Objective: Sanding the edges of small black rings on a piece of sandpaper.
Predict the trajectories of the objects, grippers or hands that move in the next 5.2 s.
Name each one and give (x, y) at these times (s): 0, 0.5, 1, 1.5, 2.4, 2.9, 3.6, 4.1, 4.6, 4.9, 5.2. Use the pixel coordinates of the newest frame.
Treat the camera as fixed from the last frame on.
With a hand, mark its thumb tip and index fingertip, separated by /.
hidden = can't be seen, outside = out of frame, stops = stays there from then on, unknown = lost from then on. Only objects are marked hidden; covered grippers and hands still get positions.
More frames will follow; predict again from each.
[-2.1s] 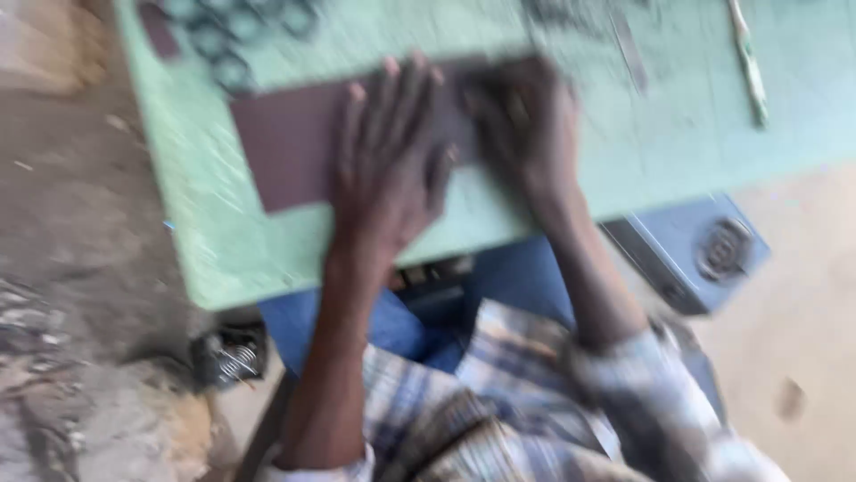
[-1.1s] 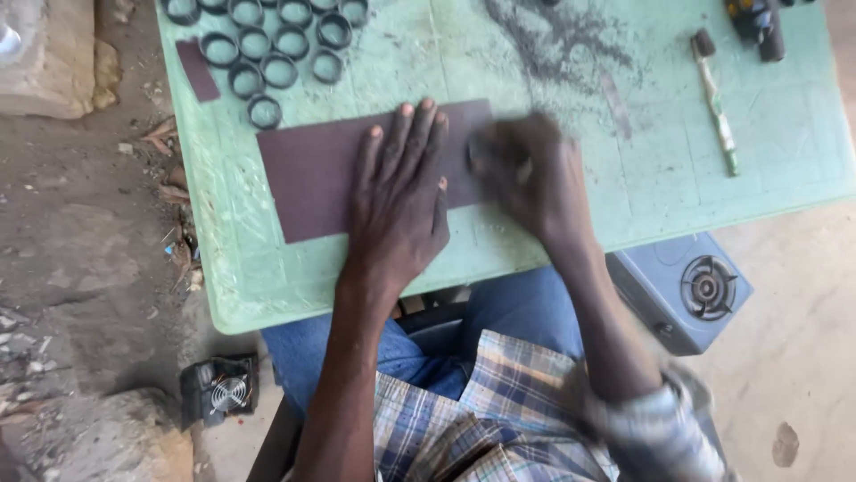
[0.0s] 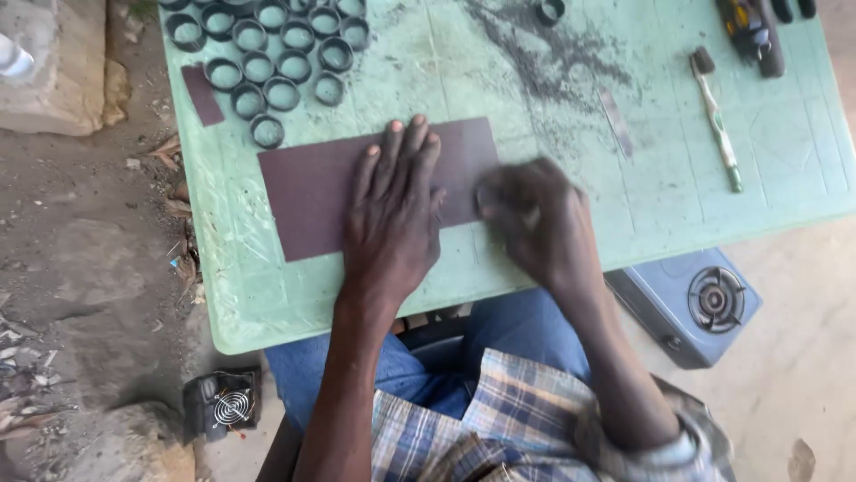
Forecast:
small black ring: (487, 201) (479, 158) (486, 161) (473, 152) (479, 139) (487, 214) (481, 193) (481, 145) (500, 179) stops
left hand: (439, 189)/(428, 136) (436, 187)/(428, 133) (444, 194)/(436, 141) (436, 196)/(426, 143) (434, 192)/(425, 136) (435, 194)/(427, 140) (434, 179)/(425, 126) (438, 187)/(430, 132) (445, 189)/(441, 132) stops
right hand: (484, 207)/(491, 182) (480, 182)/(491, 163) (510, 181)/(473, 149) (491, 166)/(488, 145) (484, 137)/(473, 131) (480, 203)/(481, 182) (470, 181)/(496, 168) (474, 157)/(483, 140) (489, 188)/(497, 168) stops

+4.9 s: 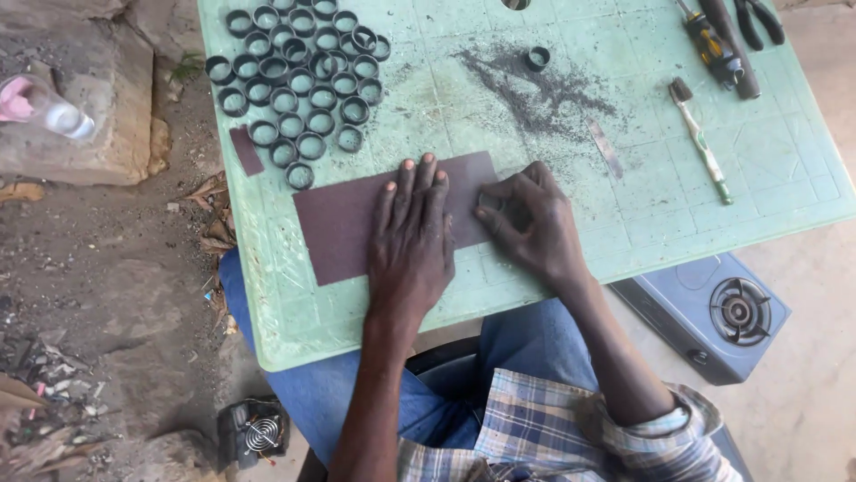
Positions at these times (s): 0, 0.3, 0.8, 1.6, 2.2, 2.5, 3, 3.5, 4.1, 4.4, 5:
left hand: (448, 218)/(436, 172) (447, 222)/(437, 175) (450, 215)/(444, 168) (460, 203)/(446, 150) (458, 206)/(444, 155) (461, 214)/(448, 162) (456, 214)/(446, 165) (457, 216)/(445, 166) (455, 210)/(444, 161) (456, 209)/(446, 159) (452, 215)/(442, 165)
right hand: (480, 216)/(488, 195) (477, 219)/(485, 199) (486, 211)/(493, 187) (479, 215)/(484, 195) (483, 217)/(485, 191) (485, 218)/(482, 194) (466, 193)/(482, 181) (479, 210)/(473, 194) (477, 203)/(485, 180) (485, 193)/(501, 181) (475, 202)/(473, 187)

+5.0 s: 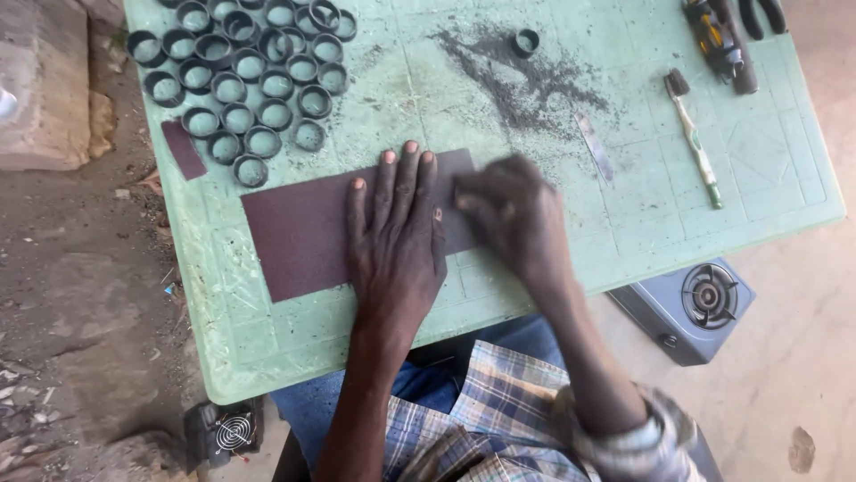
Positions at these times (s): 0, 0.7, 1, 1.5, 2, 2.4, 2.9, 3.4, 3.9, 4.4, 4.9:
small black ring: (465, 193) (460, 161) hidden hidden hidden (462, 177) (473, 238) (457, 198) (465, 161) (483, 140) (515, 144)
small flat metal blade: (595, 147) (595, 147) (595, 147) (595, 147) (595, 147) (595, 147) (595, 147) (595, 147) (595, 147) (595, 147) (624, 143)
left hand: (435, 214)/(425, 156) (437, 215)/(424, 155) (442, 221)/(427, 158) (439, 215)/(427, 158) (444, 216)/(432, 158) (436, 222)/(427, 167) (440, 214)/(428, 157) (443, 214)/(430, 158) (442, 210)/(432, 152) (442, 212)/(429, 154) (534, 176)/(542, 110)
right hand: (461, 202)/(460, 183) (463, 184)/(473, 170) (452, 201)/(466, 184) (456, 215)/(469, 205) (463, 202)/(472, 191) (455, 176)/(474, 171) (456, 244)/(479, 229) (487, 210)/(466, 147) (463, 164)/(479, 141) (474, 155)/(491, 130) (614, 127)/(622, 114)

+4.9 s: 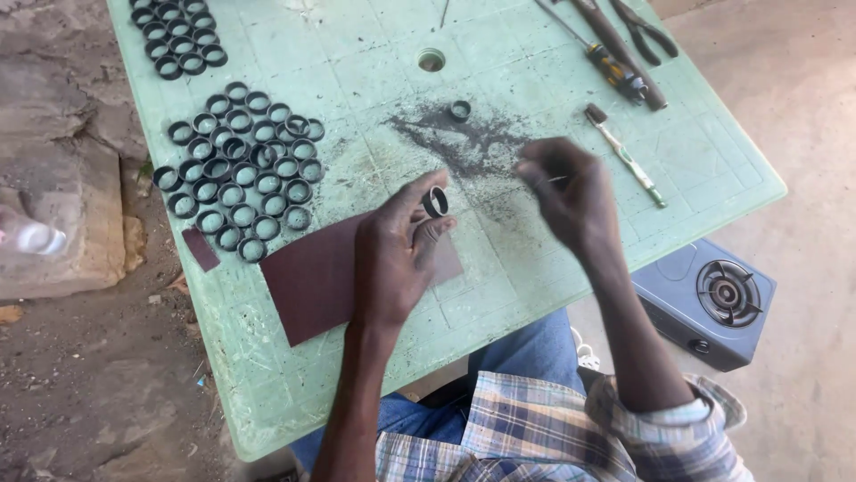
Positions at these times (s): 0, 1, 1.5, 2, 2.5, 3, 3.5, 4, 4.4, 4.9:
small black ring: (436, 202) (464, 184) (474, 189) (469, 182) (472, 189) (485, 185) (477, 191) (475, 183) (478, 187) (478, 194)
small flat metal blade: (551, 178) (498, 188) (475, 205) (473, 197) (473, 200) (484, 206) (476, 210) (480, 202) (479, 205) (476, 197)
left hand: (453, 223)/(445, 175) (474, 199)/(470, 164) (477, 194)/(482, 166) (480, 194)/(481, 171) (477, 186)/(478, 177) (490, 196)/(488, 178) (478, 189)/(486, 175) (469, 172)/(485, 167) (489, 196)/(486, 168) (468, 180)/(485, 191)
right hand: (515, 172)/(523, 161) (512, 186)/(508, 210) (488, 196)/(492, 215) (489, 187)/(490, 205) (490, 190)/(490, 204) (490, 191)/(492, 212) (489, 201)/(492, 219) (494, 193)/(494, 209) (493, 200)/(495, 227) (495, 186)/(497, 203)

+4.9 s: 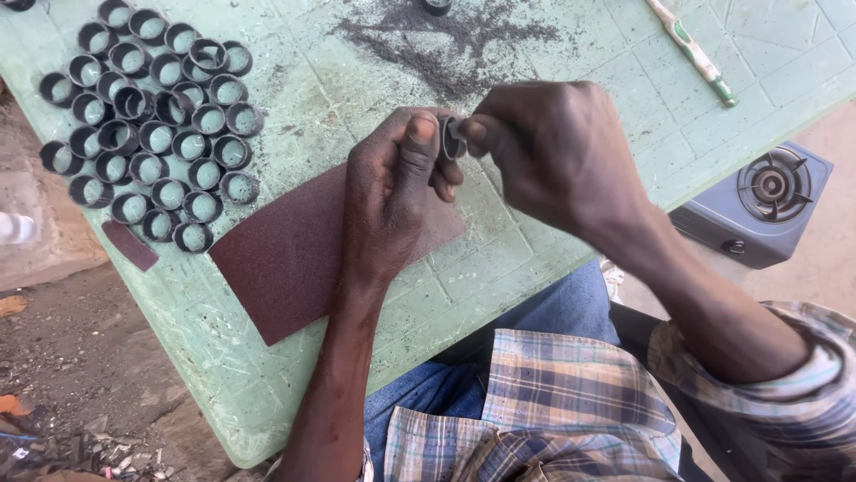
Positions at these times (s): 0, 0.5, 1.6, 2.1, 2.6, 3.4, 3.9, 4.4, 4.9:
small black ring: (452, 137) (452, 148) (436, 121) (429, 121) (435, 120) (419, 119) (417, 111) (421, 116) (446, 128)
small flat metal blade: (457, 130) (456, 147) hidden (489, 85) (480, 116) (442, 133) (480, 129) (493, 121) (515, 131)
left hand: (429, 125)/(461, 130) (433, 129)/(465, 134) (426, 141)/(431, 98) (435, 147)/(415, 97) (437, 142)/(427, 100) (423, 149)/(406, 102) (415, 136)/(405, 99) (437, 144)/(407, 91) (464, 154)/(432, 94)
right hand: (476, 120)/(483, 142) (471, 134)/(480, 160) (463, 137)/(479, 133) (501, 105)/(496, 108) (483, 114)/(501, 113) (452, 159)/(484, 145) (480, 111)/(508, 117) (490, 101)/(511, 102) (472, 135)/(473, 134)

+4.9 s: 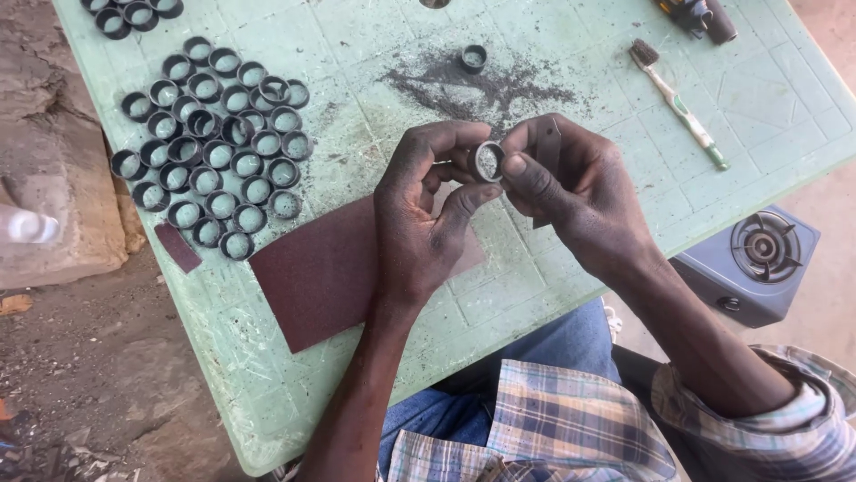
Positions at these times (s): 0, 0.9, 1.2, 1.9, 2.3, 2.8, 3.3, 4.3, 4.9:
small black ring: (487, 162) (495, 168) (497, 171) (496, 170) (496, 182) (495, 174) (499, 174) (497, 175) (505, 172)
small flat metal blade: (546, 169) (508, 177) (511, 170) (504, 172) (498, 179) (506, 185) (503, 174) (505, 184) (506, 172)
left hand: (499, 185)/(478, 133) (503, 185)/(499, 139) (501, 188)/(503, 147) (505, 185)/(501, 155) (490, 171)/(501, 162) (503, 191)/(499, 152) (500, 184)/(501, 162) (512, 199)/(503, 155) (502, 183)/(505, 168)
right hand: (511, 168)/(508, 169) (517, 183)/(519, 195) (518, 171)/(523, 172) (515, 180)/(521, 182) (514, 179)/(520, 186) (514, 185)/(520, 197) (514, 176)/(520, 184) (511, 185)/(520, 202) (519, 165)/(524, 180)

